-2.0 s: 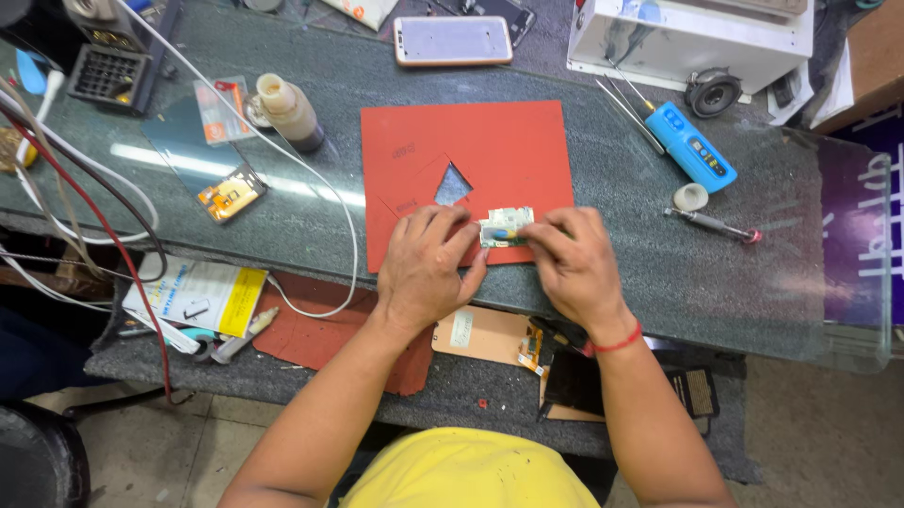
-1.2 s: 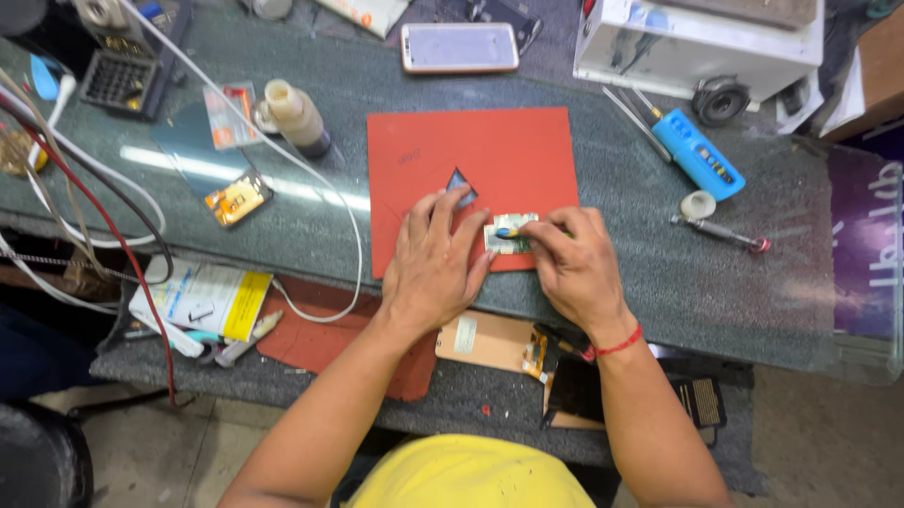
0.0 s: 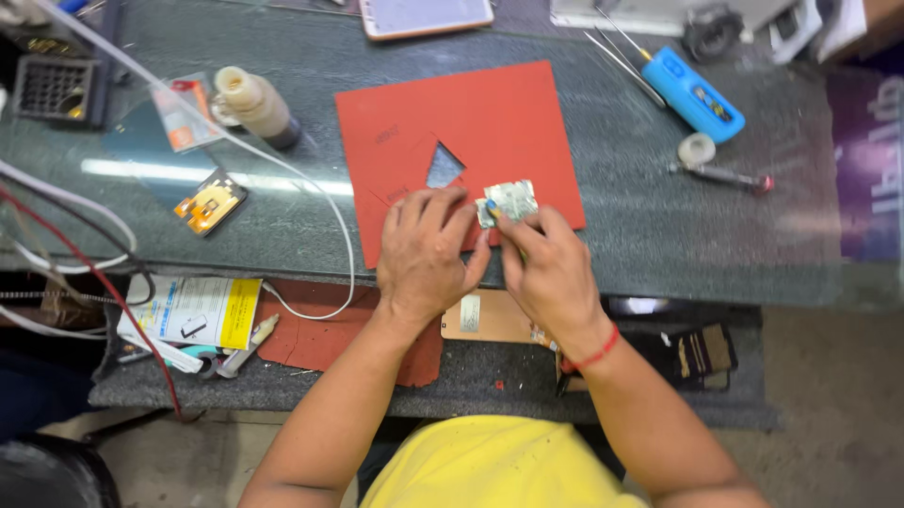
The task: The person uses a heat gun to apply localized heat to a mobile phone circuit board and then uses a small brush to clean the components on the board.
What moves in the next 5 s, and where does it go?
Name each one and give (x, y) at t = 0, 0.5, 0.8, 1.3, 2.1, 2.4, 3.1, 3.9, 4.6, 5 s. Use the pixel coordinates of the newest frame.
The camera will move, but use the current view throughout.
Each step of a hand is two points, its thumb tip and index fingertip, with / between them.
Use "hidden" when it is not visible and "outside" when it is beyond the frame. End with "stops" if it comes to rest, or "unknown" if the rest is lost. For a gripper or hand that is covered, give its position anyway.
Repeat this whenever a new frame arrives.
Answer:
small green circuit board: (507, 203) (506, 196) (506, 198) (508, 198) (503, 207) (505, 210) (509, 213) (496, 193) (494, 177) (495, 173)
blue and yellow toothbrush: (511, 230) (532, 218) (531, 197) (548, 190) (539, 210) (543, 201) (529, 218) (517, 150) (519, 165) (511, 173)
left hand: (483, 240)/(470, 211) (484, 231)/(470, 203) (486, 233)/(472, 207) (487, 233)/(473, 208) (479, 234)/(467, 212) (478, 236)/(468, 214) (481, 243)/(471, 223) (477, 226)/(464, 182) (477, 209)/(466, 171) (483, 213)/(468, 171)
right hand: (506, 240)/(500, 221) (539, 231)/(521, 214) (545, 213)/(516, 199) (563, 206)/(544, 193) (557, 221)/(526, 208) (556, 214)/(530, 203) (550, 224)/(526, 215) (542, 160)/(514, 149) (537, 172)/(507, 171) (527, 173)/(503, 173)

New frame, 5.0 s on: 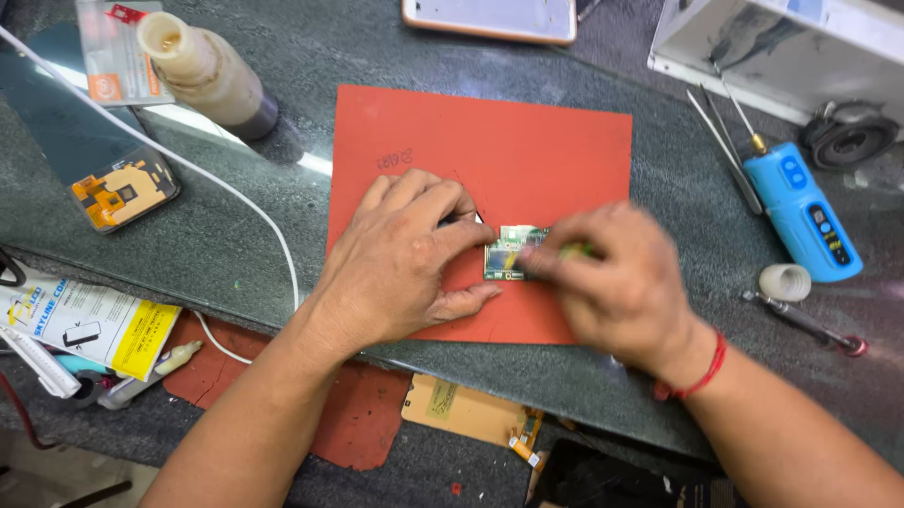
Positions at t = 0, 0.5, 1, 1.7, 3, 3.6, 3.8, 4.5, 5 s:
blue and yellow toothbrush: (538, 257) (554, 246) (539, 262) (532, 264) (519, 260) (521, 258) (536, 256) (545, 262) (540, 248)
left hand: (489, 298)/(483, 240) (474, 296)/(469, 240) (478, 300)/(477, 239) (472, 297)/(467, 238) (476, 296)/(468, 243) (475, 294)/(468, 238) (475, 293)/(468, 239) (475, 300)/(468, 245) (473, 305)/(468, 253)
right hand: (559, 262)/(528, 256) (553, 271)/(531, 258) (559, 272)/(534, 261) (550, 270)/(529, 258) (537, 263)/(523, 255) (541, 262)/(525, 252) (557, 261)/(542, 253) (559, 273)/(542, 268) (548, 271)/(531, 266)

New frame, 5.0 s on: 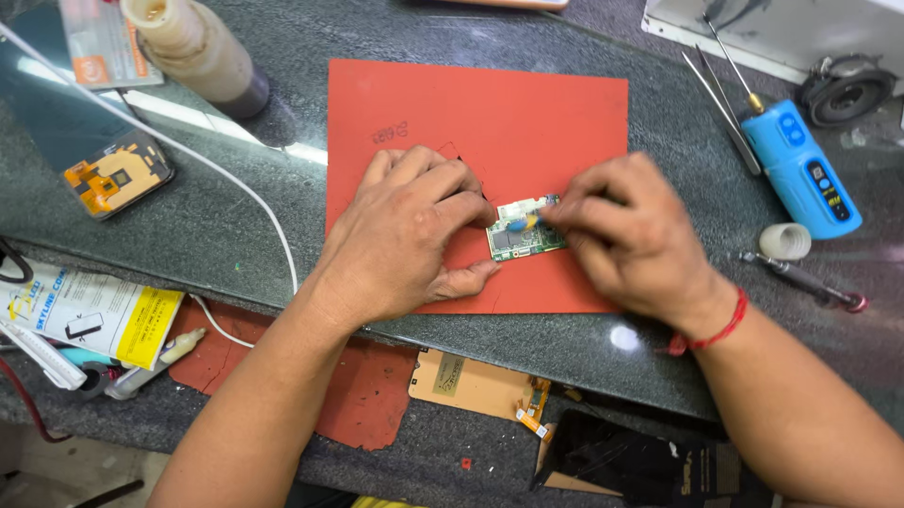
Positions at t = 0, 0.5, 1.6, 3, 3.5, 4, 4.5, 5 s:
blue and yellow toothbrush: (557, 213) (566, 217) (550, 217) (541, 244) (540, 233) (553, 214) (562, 218) (546, 227)

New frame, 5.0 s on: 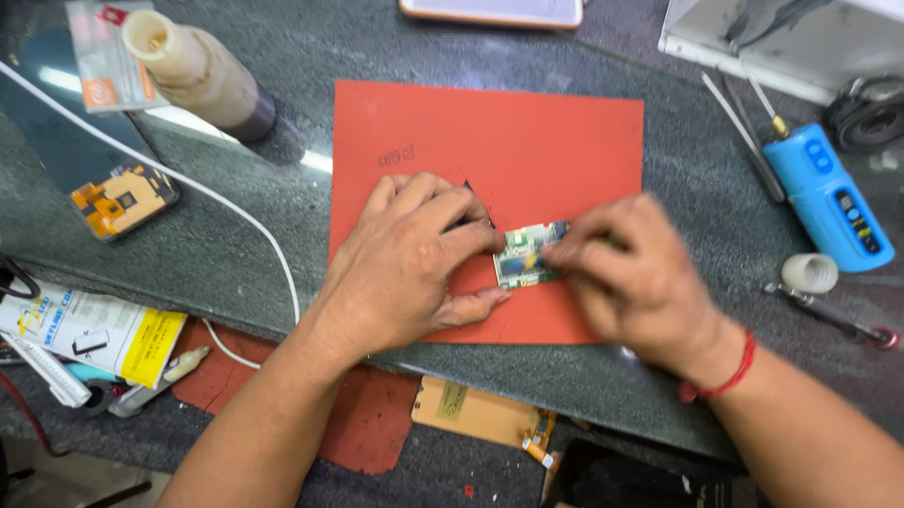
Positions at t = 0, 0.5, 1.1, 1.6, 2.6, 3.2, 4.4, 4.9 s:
blue and yellow toothbrush: (557, 253) (566, 265) (571, 242) (575, 243) (554, 273) (566, 243) (564, 252) (551, 265)

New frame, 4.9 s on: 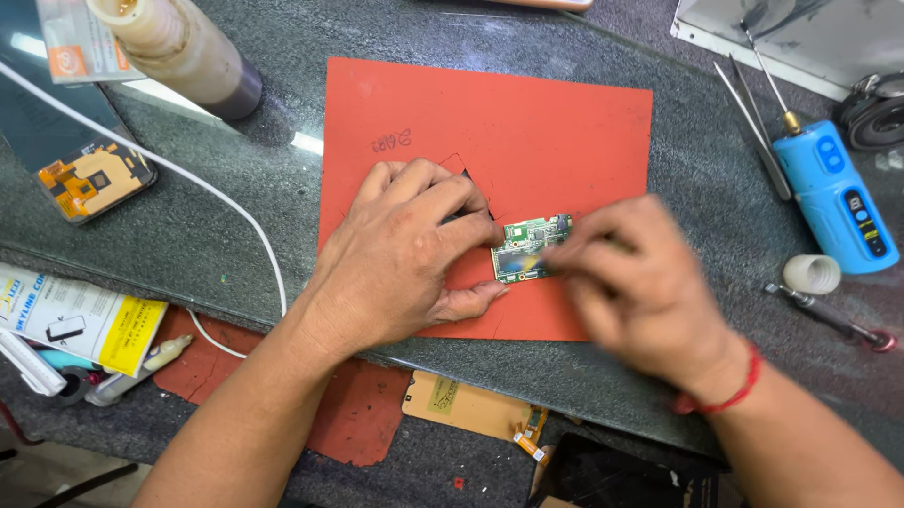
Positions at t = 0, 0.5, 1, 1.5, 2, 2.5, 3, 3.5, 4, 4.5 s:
blue and yellow toothbrush: (555, 255) (548, 265) (563, 261) (561, 236) (574, 234) (556, 251) (558, 253) (577, 236) (574, 253) (560, 266)

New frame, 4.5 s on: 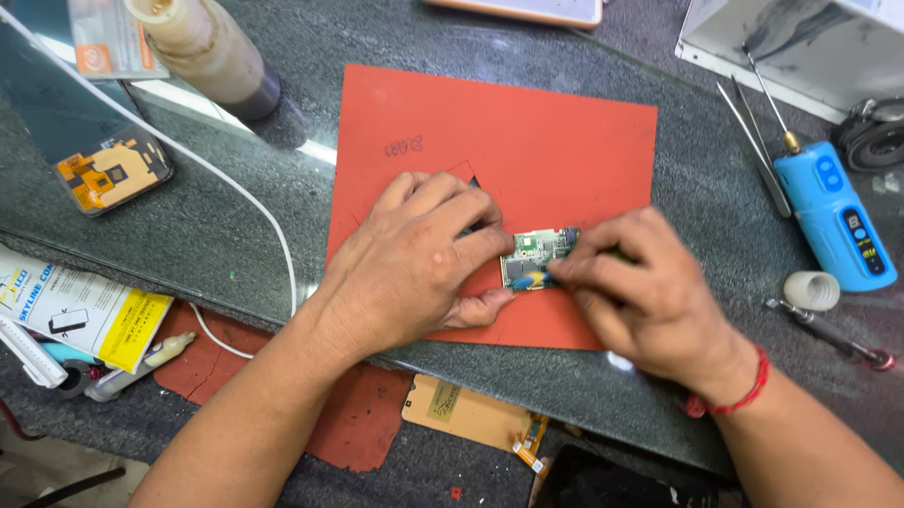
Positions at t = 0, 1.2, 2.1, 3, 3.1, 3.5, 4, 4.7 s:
blue and yellow toothbrush: (562, 270) (577, 242) (565, 272) (590, 244) (590, 239) (595, 239) (595, 231) (602, 231)
right hand: (585, 273)/(570, 261) (581, 265)/(570, 252) (597, 263)/(581, 253) (608, 254)/(594, 252) (609, 259)/(594, 257) (605, 261)/(592, 245) (617, 235)/(593, 225) (621, 232)/(602, 222)

